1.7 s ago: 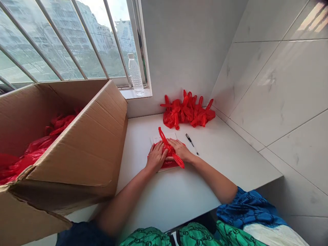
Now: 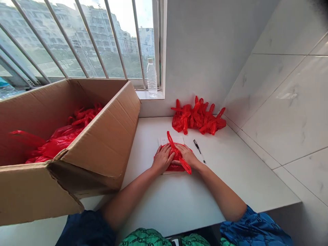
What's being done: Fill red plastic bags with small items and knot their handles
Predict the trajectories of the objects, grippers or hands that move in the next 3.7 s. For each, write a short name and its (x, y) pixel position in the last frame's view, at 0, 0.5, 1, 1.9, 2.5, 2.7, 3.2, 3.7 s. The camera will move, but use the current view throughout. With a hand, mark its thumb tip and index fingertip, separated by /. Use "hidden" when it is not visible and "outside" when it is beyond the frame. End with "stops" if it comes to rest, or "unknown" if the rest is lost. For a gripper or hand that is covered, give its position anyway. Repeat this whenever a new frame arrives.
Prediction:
left hand: (174, 153)/(175, 146) (173, 153)/(175, 148) (173, 152)/(175, 147) (172, 150)/(174, 145) (171, 149)/(174, 146) (171, 150)/(173, 147) (171, 149)/(171, 148) (167, 145)/(167, 144)
right hand: (173, 161)/(172, 145) (174, 160)/(172, 145) (174, 159)/(173, 145) (178, 159)/(177, 143) (180, 152)/(177, 148) (180, 151)/(176, 148) (183, 149)/(175, 146) (185, 147)/(178, 146)

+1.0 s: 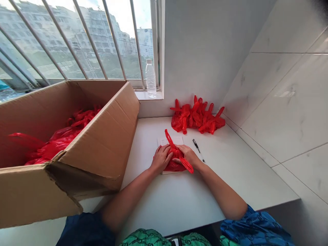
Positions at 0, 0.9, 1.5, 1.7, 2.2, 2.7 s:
left hand: (172, 152)/(174, 147) (171, 150)/(173, 145) (170, 149)/(172, 146) (170, 150)/(172, 147) (170, 149)/(170, 148) (166, 145)/(166, 144)
right hand: (173, 159)/(172, 145) (177, 158)/(176, 143) (179, 152)/(176, 148) (179, 151)/(175, 148) (181, 149)/(174, 146) (184, 147)/(177, 146)

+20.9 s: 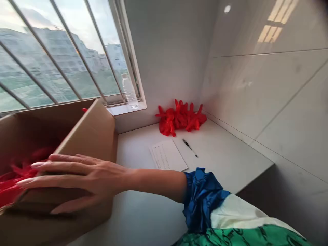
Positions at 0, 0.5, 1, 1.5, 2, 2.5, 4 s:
knotted red plastic bag: (197, 120) (197, 120) (197, 120) (198, 118) (173, 138) (171, 159) (168, 158)

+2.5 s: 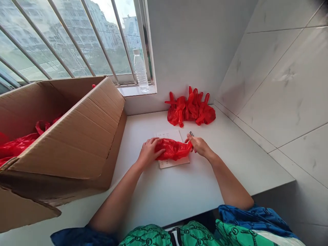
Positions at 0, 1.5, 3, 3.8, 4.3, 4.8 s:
left hand: (162, 148)/(162, 139) (162, 146)/(165, 147) (164, 152)/(158, 141) (165, 148)/(166, 147) (159, 146)/(160, 144) (172, 157)/(171, 145)
right hand: (188, 136)/(185, 144) (177, 145)/(176, 142) (177, 152)/(178, 147) (175, 141)/(174, 135) (179, 142)/(179, 136) (170, 149)/(169, 139)

